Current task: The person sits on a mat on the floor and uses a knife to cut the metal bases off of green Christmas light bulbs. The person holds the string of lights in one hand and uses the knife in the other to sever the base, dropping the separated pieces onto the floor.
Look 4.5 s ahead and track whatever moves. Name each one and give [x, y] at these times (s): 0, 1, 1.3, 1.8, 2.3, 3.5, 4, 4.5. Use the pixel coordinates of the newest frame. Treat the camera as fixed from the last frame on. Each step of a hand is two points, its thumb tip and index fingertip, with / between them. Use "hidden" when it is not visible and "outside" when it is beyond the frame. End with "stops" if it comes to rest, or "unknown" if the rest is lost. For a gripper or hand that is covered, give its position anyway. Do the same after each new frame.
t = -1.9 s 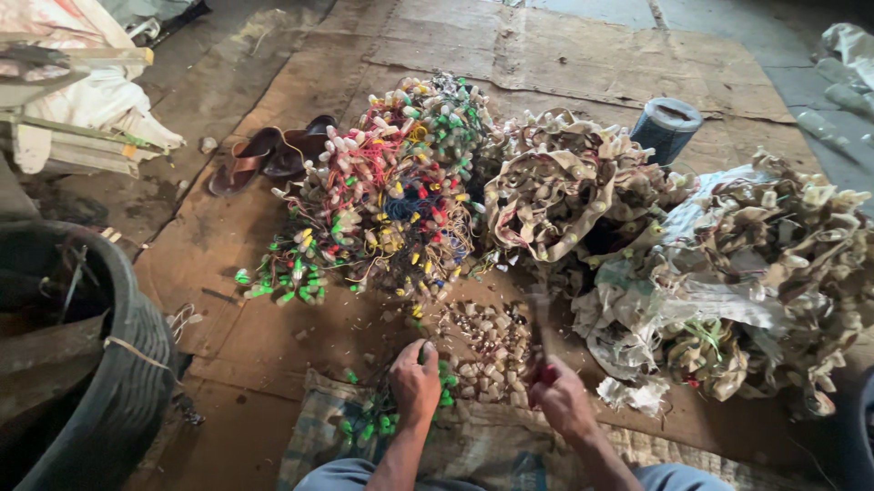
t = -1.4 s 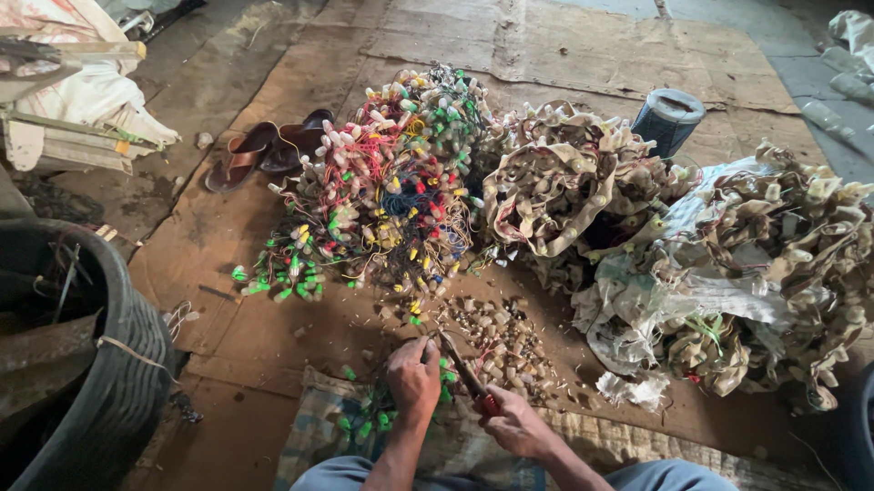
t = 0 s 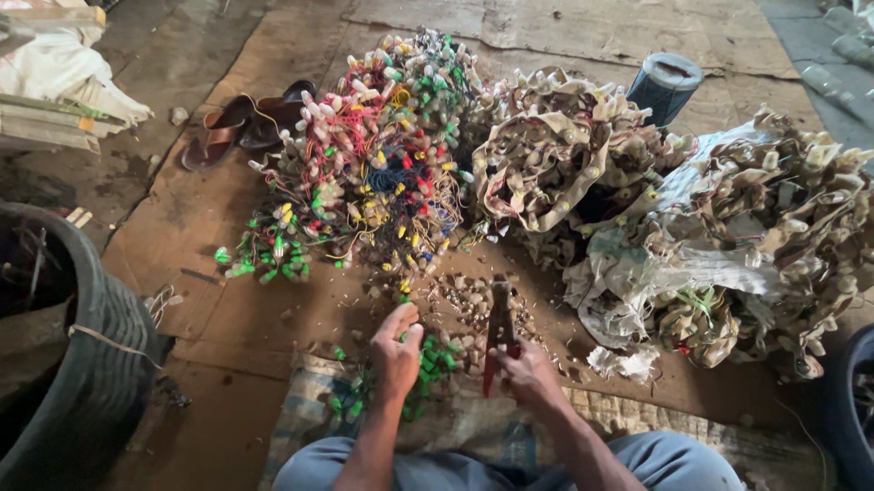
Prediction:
red-handled metal snips: [500, 334] [501, 380] [507, 393] stops
bundle of green string lights: [396, 374] [400, 362] [416, 369] [429, 353] [390, 354] [387, 363] stops
left hand: [417, 324]/[411, 302] [425, 390]/[422, 393] [385, 340]/[388, 335] [405, 342]/[367, 307] [367, 353]/[366, 331] [456, 359]/[452, 337] [451, 355]/[450, 345] [448, 351]/[449, 342]
right hand: [494, 348]/[491, 348] [503, 372]/[515, 362] [462, 371]/[465, 339] [454, 330]/[444, 322] [482, 342]/[479, 354] [465, 334]/[459, 339] [467, 336]/[465, 343] [466, 342]/[463, 329]

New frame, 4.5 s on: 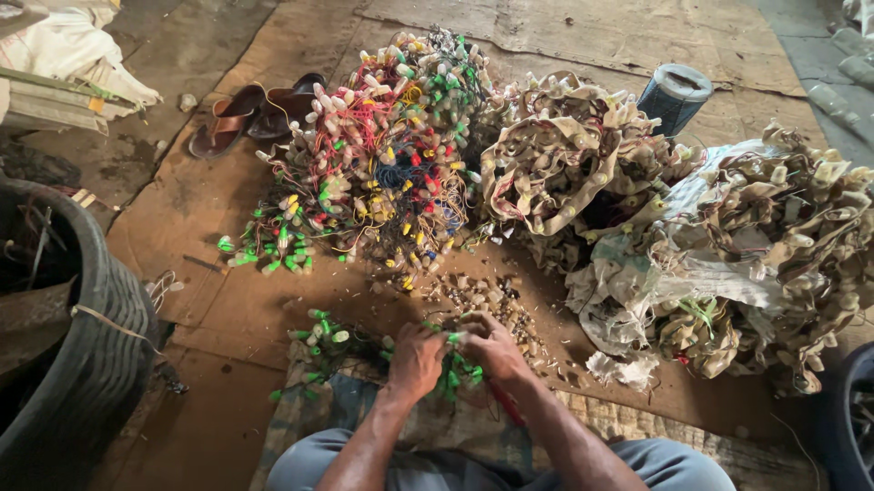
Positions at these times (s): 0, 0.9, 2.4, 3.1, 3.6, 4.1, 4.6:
red-handled metal snips: [498, 391] [498, 391] [497, 361] [484, 370] [482, 367] [482, 371] [501, 349]
left hand: [445, 347]/[447, 338] [446, 351]/[446, 345] [441, 342]/[438, 341] [442, 341]/[437, 340] [442, 342]/[435, 343] [442, 340]/[439, 339] [424, 334]/[410, 334]
right hand: [464, 339]/[461, 325] [462, 337]/[459, 341] [501, 382]/[497, 382] [510, 391]/[505, 390] [500, 362]/[487, 372] [472, 385]/[478, 393] [500, 356]/[495, 356]

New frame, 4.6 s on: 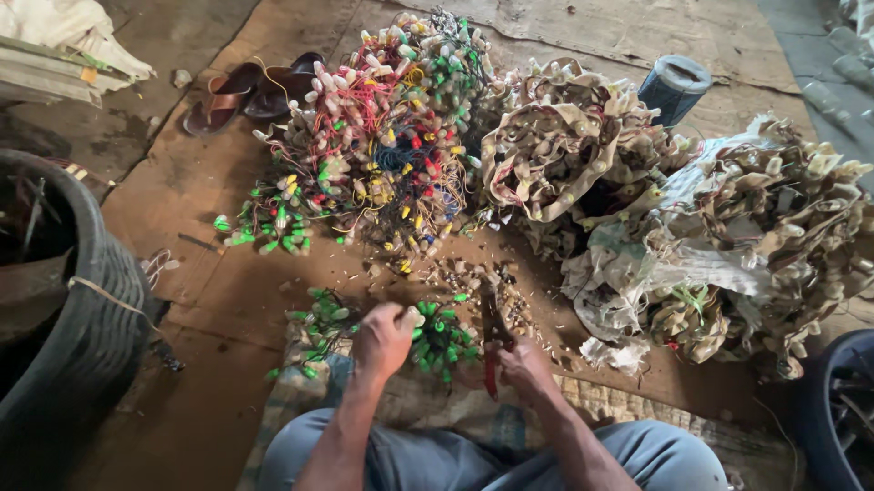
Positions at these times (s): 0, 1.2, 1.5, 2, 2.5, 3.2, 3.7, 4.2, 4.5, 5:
red-handled metal snips: [493, 336] [495, 398] [495, 398] [495, 398] [495, 398] [492, 376] [494, 330] [465, 358] stops
left hand: [419, 319]/[405, 320] [438, 346]/[439, 337] [441, 348]/[443, 339] [437, 346]/[443, 323] [431, 336]/[436, 319] [430, 324]/[426, 324] [422, 314]/[418, 316] [426, 315]/[424, 313] [429, 318]/[426, 316] [428, 326]/[427, 325]
right hand: [492, 343]/[488, 343] [454, 339]/[453, 324] [459, 337]/[460, 335] [453, 340]/[449, 331] [458, 330]/[454, 325] [493, 371]/[519, 353] [495, 349]/[485, 354] [468, 380]/[468, 384] [471, 382]/[464, 384] [470, 374]/[474, 373]

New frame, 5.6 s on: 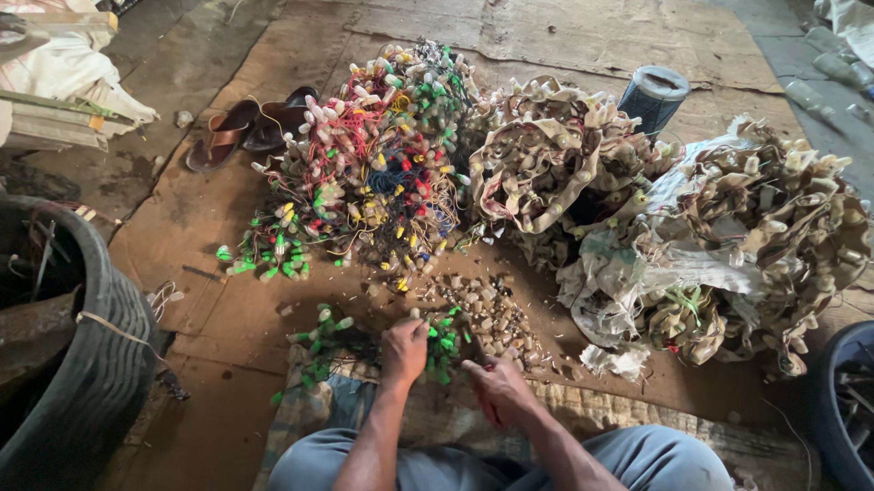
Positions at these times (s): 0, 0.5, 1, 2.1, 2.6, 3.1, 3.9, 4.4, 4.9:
red-handled metal snips: [481, 374] [496, 362] [503, 376] [503, 376] [503, 376] [503, 376] [503, 376] [489, 369] [475, 351]
left hand: [427, 325]/[424, 323] [431, 354]/[417, 348] [453, 350]/[446, 326] [450, 348]/[448, 341] [449, 346]/[447, 336] [447, 347]/[448, 334] [449, 342]/[447, 332] [436, 329]/[435, 332] [433, 323]/[433, 320]
right hand: [469, 366]/[476, 383] [488, 357]/[492, 365] [450, 358]/[444, 335] [469, 329]/[466, 328] [470, 344]/[466, 326] [464, 337]/[461, 331] [468, 332]/[464, 329] [498, 370]/[504, 368] [492, 379]/[488, 376]

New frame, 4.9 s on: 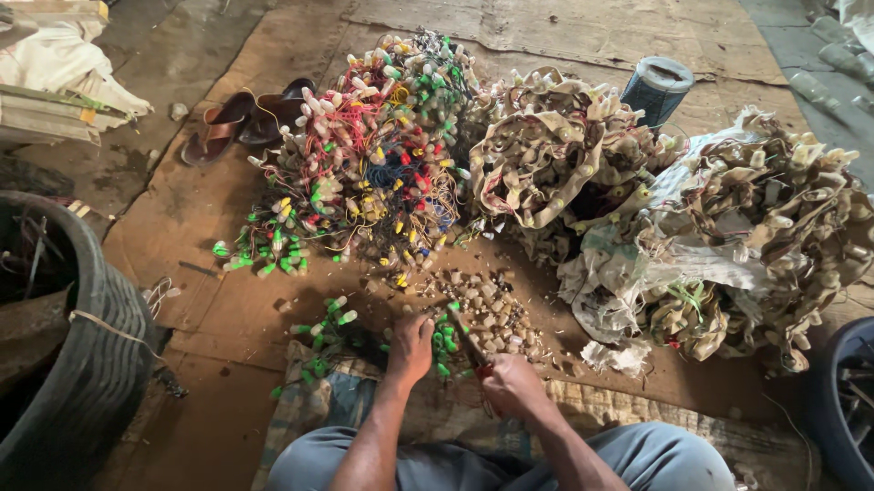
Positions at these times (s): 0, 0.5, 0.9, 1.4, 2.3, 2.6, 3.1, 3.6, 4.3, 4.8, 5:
red-handled metal snips: [474, 355] [473, 364] [478, 361] [476, 363] [497, 355] [500, 369] [512, 377] stops
left hand: [431, 325]/[431, 322] [433, 326]/[433, 328] [434, 334]/[435, 334] [433, 333]/[432, 336] [400, 333]/[395, 335] [428, 359]/[413, 346] [437, 346]/[439, 334] [432, 357]/[434, 354] [431, 354]/[434, 349] stops
right hand: [490, 381]/[486, 378] [490, 388]/[488, 383] [494, 373]/[491, 376] [480, 381]/[488, 384] [495, 365]/[499, 364] [492, 346]/[500, 325] [449, 348]/[448, 340] [463, 353]/[451, 335] [455, 342]/[455, 339] [446, 354]/[449, 334] [449, 356]/[448, 340]

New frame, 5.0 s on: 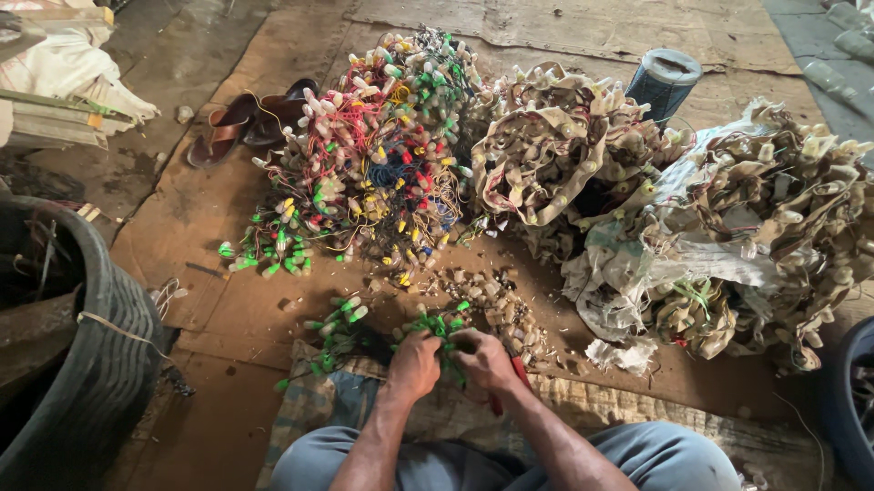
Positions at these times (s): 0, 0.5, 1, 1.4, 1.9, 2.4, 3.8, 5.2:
red-handled metal snips: [509, 376] [509, 376] [509, 376] [509, 376] [494, 375] [485, 339] [491, 370] [493, 358]
left hand: [432, 356]/[438, 344] [440, 355]/[442, 339] [443, 354]/[445, 331] [449, 351]/[445, 341] [441, 339]/[434, 344] stops
right hand: [452, 354]/[452, 337] [458, 357]/[449, 335] [449, 348]/[449, 336] [458, 328]/[456, 333] [507, 376]/[523, 380] [499, 343]/[498, 350] [506, 399]/[516, 394] [495, 362]/[491, 380]

